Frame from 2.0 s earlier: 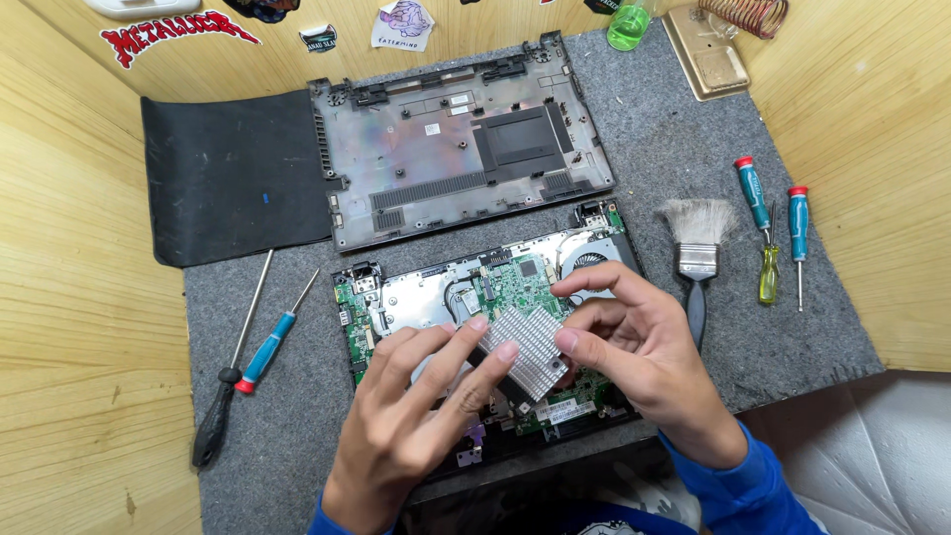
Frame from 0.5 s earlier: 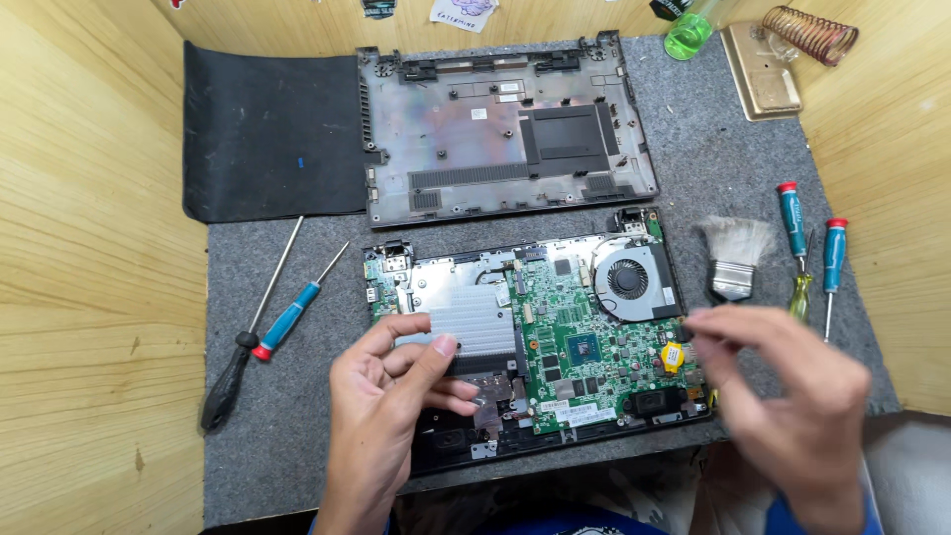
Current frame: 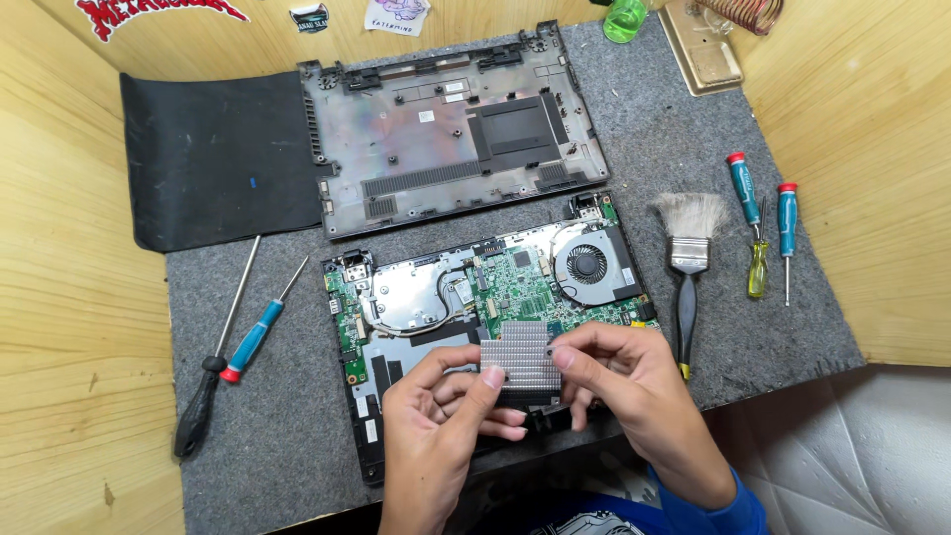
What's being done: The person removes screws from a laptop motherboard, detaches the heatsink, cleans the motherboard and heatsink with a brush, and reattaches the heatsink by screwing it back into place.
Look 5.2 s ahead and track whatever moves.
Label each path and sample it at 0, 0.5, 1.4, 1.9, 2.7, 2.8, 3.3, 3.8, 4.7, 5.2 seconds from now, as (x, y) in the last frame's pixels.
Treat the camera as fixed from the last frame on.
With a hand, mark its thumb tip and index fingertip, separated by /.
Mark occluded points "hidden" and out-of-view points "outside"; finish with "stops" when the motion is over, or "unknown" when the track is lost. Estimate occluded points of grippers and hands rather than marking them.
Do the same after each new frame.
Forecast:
silver finned heatsink: (520, 364) (505, 375) (441, 373) (434, 361) (436, 297) (444, 287) (488, 265) (494, 259) (484, 288) (488, 289)
left hand: (495, 372)/(490, 358) (485, 387)/(476, 373) (422, 389)/(410, 375) (411, 381)/(400, 368) (415, 316)/(403, 304) (423, 307)/(410, 293) (466, 286)/(451, 270) (475, 273)/(467, 261) (474, 303)/(478, 326) (483, 317)/(488, 324)
right hand: (554, 357)/(545, 363) (530, 367)/(542, 380) (460, 239)/(493, 251) (490, 230)/(516, 248) (611, 282)/(606, 290) (600, 283)/(596, 293) (633, 272)/(641, 271) (640, 272)/(627, 268) (514, 317)/(515, 299) (501, 324)/(495, 307)

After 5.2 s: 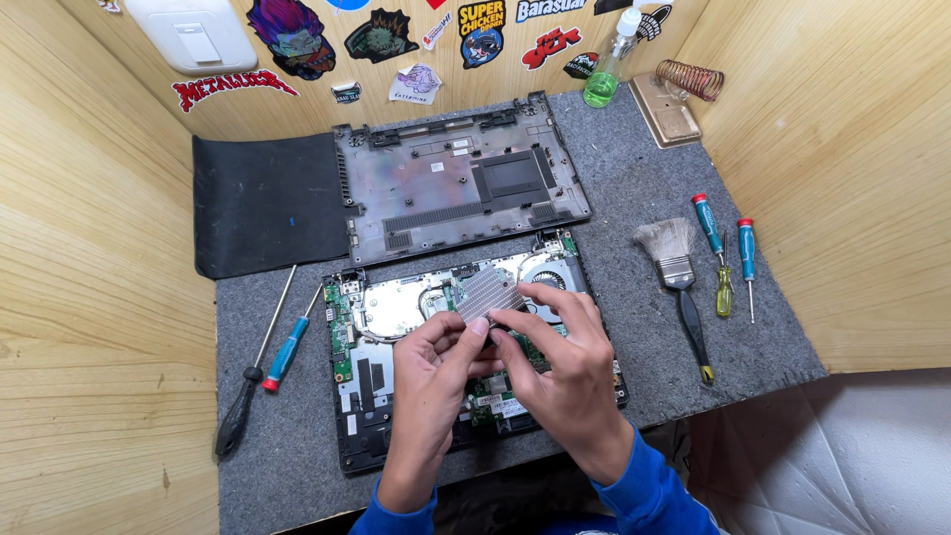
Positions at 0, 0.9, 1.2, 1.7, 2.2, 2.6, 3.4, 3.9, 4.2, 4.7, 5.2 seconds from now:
silver finned heatsink: (489, 300) (490, 317) (510, 332) (515, 426) (531, 411) (528, 391) (509, 362) (502, 355) (506, 349) (498, 325) (510, 314)
paintbrush with black and yellow handle: (681, 287) (681, 287) (681, 287) (681, 287) (681, 287) (681, 287) (681, 287) (681, 287) (679, 285) (702, 267) (664, 253)
left hand: (485, 324)/(489, 332) (471, 326)/(470, 353) (496, 342)/(498, 357) (493, 407)/(494, 373) (483, 381)/(500, 347) (502, 370)/(509, 356) (475, 358)/(503, 353) (468, 354)/(490, 341) (464, 346)/(495, 335) (459, 339)/(481, 311) (477, 328)/(495, 301)
right hand: (499, 328)/(494, 312) (564, 302)/(569, 273) (532, 334)/(527, 331) (564, 439)/(546, 423) (570, 425)/(558, 423) (569, 402)/(544, 398) (551, 388)/(524, 367) (637, 323)/(642, 294) (679, 329)/(686, 288) (738, 290)/(754, 265) (645, 257)/(646, 245)

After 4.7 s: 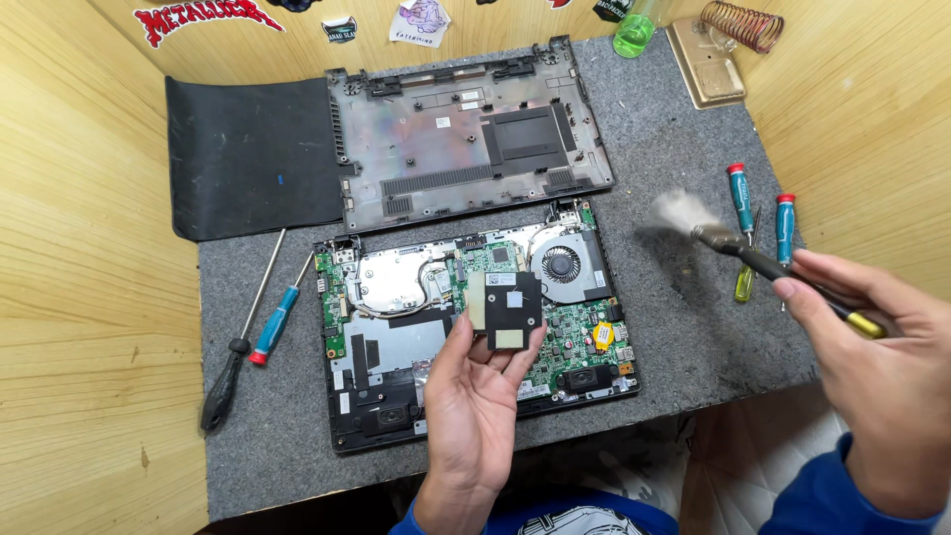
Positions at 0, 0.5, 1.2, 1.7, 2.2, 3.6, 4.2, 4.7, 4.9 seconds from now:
silver finned heatsink: (505, 308) (519, 296) (526, 307) (537, 308) (528, 308) (516, 312) (511, 302) stops
paintbrush with black and yellow handle: (739, 250) (697, 234) (573, 295) (572, 242) (573, 298) (580, 398) (671, 355) (599, 409) (637, 379)
left hand: (461, 323)/(486, 290) (481, 311)/(502, 280) (494, 317)/(517, 286) (498, 317)/(526, 290) (519, 335)/(534, 305) (489, 329)/(511, 309) (479, 324)/(489, 289) (482, 323)/(508, 296) (479, 323)/(496, 288)
right hand: (781, 279)/(803, 252) (677, 238)/(679, 224) (546, 311)/(550, 280) (542, 240)/(547, 221) (537, 317)/(539, 284) (555, 399)/(555, 386) (635, 329)/(632, 335) (558, 376)/(537, 366) (608, 356)/(578, 324)

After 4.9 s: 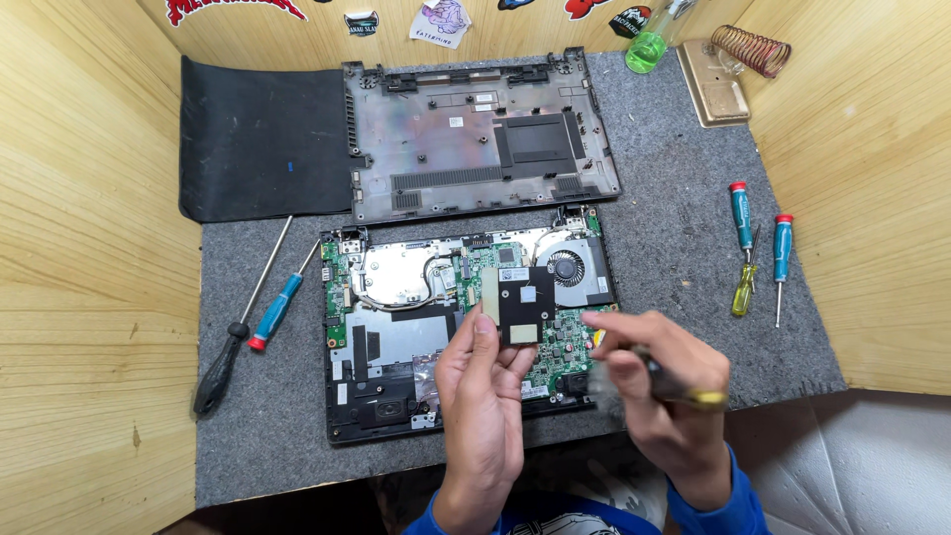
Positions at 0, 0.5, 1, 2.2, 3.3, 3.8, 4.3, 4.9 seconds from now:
silver finned heatsink: (519, 303) (548, 321) (526, 308) (588, 359) (528, 289) (530, 317) (533, 313) (525, 317)
paintbrush with black and yellow handle: (645, 379) (652, 311) (729, 275) (698, 253) stops
left hand: (486, 319)/(503, 287) (521, 330)/(547, 300) (490, 310)/(515, 285) (558, 368)/(600, 364) (516, 338)/(500, 271) (521, 362)/(507, 302) (496, 362)/(492, 294) (509, 362)/(495, 301)
right hand: (618, 355)/(587, 324) (635, 298)/(600, 264) (698, 261)/(708, 238) (612, 329)/(614, 304) (559, 317)/(565, 255) (555, 353)/(552, 295) (554, 349)/(557, 292) (544, 352)/(552, 307)

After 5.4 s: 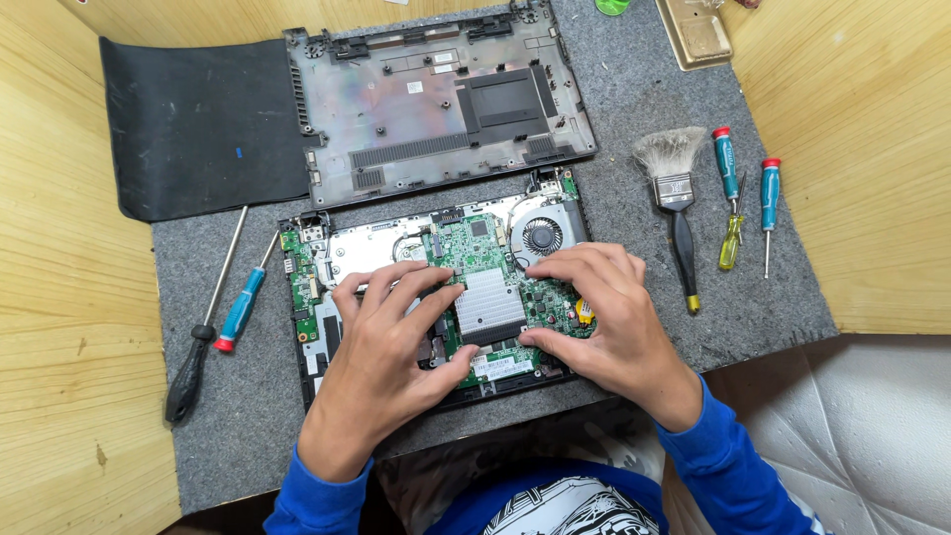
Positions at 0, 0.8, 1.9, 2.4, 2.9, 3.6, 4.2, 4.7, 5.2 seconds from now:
silver finned heatsink: (489, 306) (492, 299) (490, 302) (491, 300) (493, 300) (497, 295) (663, 218) (645, 244) (649, 262)
left hand: (473, 352)/(461, 292) (477, 345)/(462, 287) (474, 346)/(470, 285) (475, 339)/(480, 322) (481, 342)/(480, 321) (489, 336)/(482, 298) (584, 288)/(590, 207) (551, 280)/(556, 230) (609, 288)/(624, 235)
right hand: (518, 340)/(531, 275) (519, 338)/(522, 283) (520, 331)/(514, 282) (520, 332)/(514, 278) (523, 328)/(515, 280) (523, 328)/(523, 277) (682, 255)/(711, 207) (690, 250)/(668, 254) (670, 290)/(685, 275)

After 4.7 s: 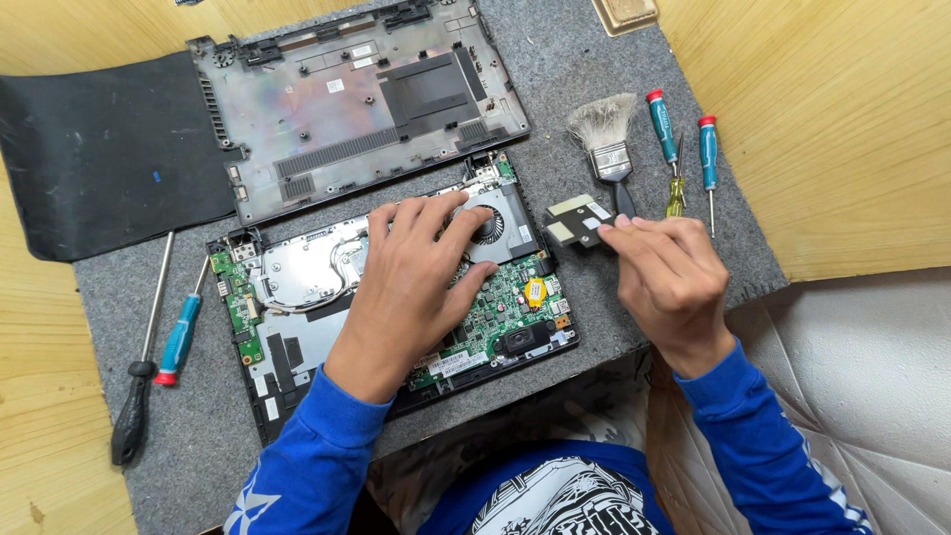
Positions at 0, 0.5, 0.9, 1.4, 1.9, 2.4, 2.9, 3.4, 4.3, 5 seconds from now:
silver finned heatsink: (580, 221) (586, 239) (559, 236) (557, 250) (509, 278) (453, 374) (452, 336) (460, 295) (438, 300) (424, 291)
left hand: (490, 269)/(485, 219) (538, 272)/(547, 216) (526, 261)/(536, 265) (526, 274)/(535, 279) (481, 306)/(493, 307) (446, 394)/(444, 405) (447, 355)/(442, 369) (380, 349)/(379, 301) (368, 354)/(361, 306) (417, 338)/(396, 276)
right hand: (624, 222)/(603, 229) (609, 265)/(622, 248) (591, 269)/(581, 242) (592, 255)/(583, 243) (538, 263)/(531, 266) (484, 381)/(473, 349) (470, 376)/(446, 304) (472, 343)/(448, 256) (454, 342)/(418, 268) (436, 337)/(411, 262)

